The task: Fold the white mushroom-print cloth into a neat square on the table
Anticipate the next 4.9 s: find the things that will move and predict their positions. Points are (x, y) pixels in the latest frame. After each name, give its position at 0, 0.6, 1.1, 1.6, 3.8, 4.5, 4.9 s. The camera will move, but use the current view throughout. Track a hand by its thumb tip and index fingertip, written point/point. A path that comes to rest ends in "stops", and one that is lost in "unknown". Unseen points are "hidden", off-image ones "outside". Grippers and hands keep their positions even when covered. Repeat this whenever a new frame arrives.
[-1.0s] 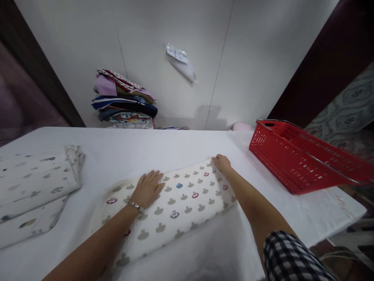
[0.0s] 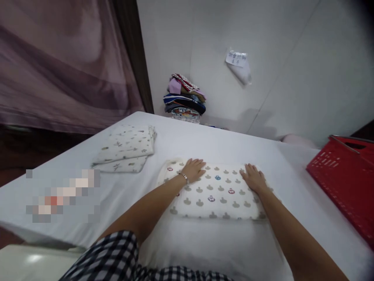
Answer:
left hand: (205, 170)/(206, 163) (185, 168)/(180, 159) (172, 163)/(173, 159) (173, 163)/(176, 163) unknown
right hand: (243, 173)/(245, 166) (243, 171)/(245, 165) (228, 185)/(228, 177) stops

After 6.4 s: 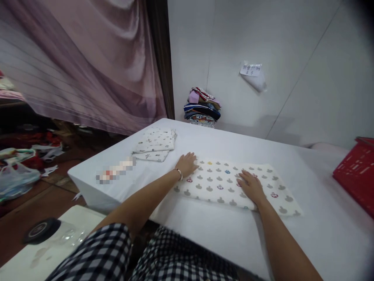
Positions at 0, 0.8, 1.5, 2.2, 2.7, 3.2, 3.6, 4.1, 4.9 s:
right hand: (239, 180)/(238, 175) (237, 178)/(236, 173) (230, 170)/(232, 162) (286, 180)/(281, 183) (272, 168)/(272, 173) (270, 166)/(272, 169) (272, 165)/(273, 168) (270, 165)/(273, 170) (258, 171)/(260, 167)

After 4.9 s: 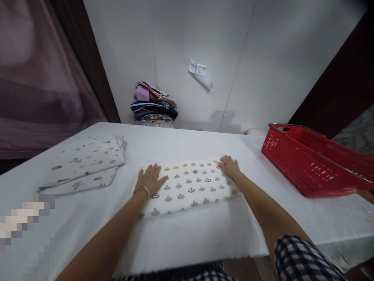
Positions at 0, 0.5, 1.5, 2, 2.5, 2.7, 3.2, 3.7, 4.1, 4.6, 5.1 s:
left hand: (166, 176)/(160, 167) (167, 176)/(161, 167) (137, 212)/(131, 222) (137, 208)/(133, 213) (137, 208)/(131, 216) (147, 197)/(140, 192) (156, 190)/(148, 182) (168, 174)/(161, 165) (166, 174)/(158, 165) stops
right hand: (220, 163)/(221, 159) (222, 174)/(222, 168) (246, 179)/(250, 178) (242, 176)/(247, 182) unknown

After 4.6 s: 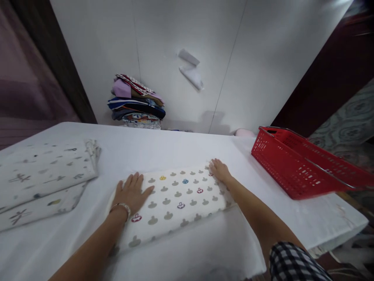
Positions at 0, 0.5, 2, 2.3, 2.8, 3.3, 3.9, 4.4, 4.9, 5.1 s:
right hand: (212, 166)/(213, 161) (219, 160)/(220, 164) (209, 166)/(208, 168) (209, 166)/(208, 168) (208, 163)/(207, 166) (209, 168)/(208, 171) (209, 168)/(206, 165) (210, 166)/(208, 166) (208, 162)/(207, 164) (207, 162)/(206, 165)

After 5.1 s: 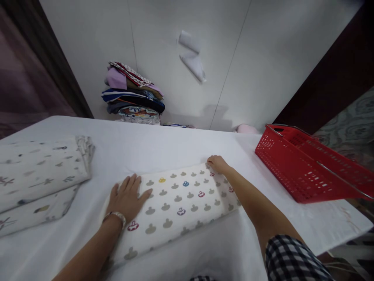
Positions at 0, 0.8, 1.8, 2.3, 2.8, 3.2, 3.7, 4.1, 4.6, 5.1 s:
right hand: (209, 162)/(208, 164) (209, 162)/(209, 164) (214, 163)/(220, 156) (221, 162)/(224, 156) (222, 161)/(224, 155) (210, 170)/(213, 161) (213, 171)/(217, 164) (210, 175)/(213, 167) (200, 187)/(201, 176) (194, 204)/(195, 191)

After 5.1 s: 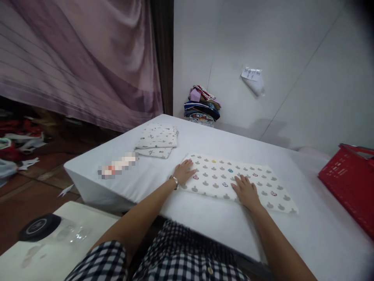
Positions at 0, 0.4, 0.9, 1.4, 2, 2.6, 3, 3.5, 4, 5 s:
left hand: (195, 170)/(194, 163) (191, 156)/(186, 154) (193, 153)/(186, 152) (196, 150)/(185, 145) (204, 168)/(199, 160) (204, 169)/(200, 160) (199, 171)/(196, 162) (204, 166)/(200, 158) (201, 162)/(195, 154) (210, 162)/(205, 154)
right hand: (234, 184)/(235, 177) (233, 185)/(235, 177) (233, 183)/(234, 176) (233, 181)/(234, 174) (292, 197)/(291, 193) (289, 203)/(289, 200) (267, 194)/(266, 187) (250, 183)/(249, 176) (235, 180)/(236, 173) (209, 164)/(211, 157)

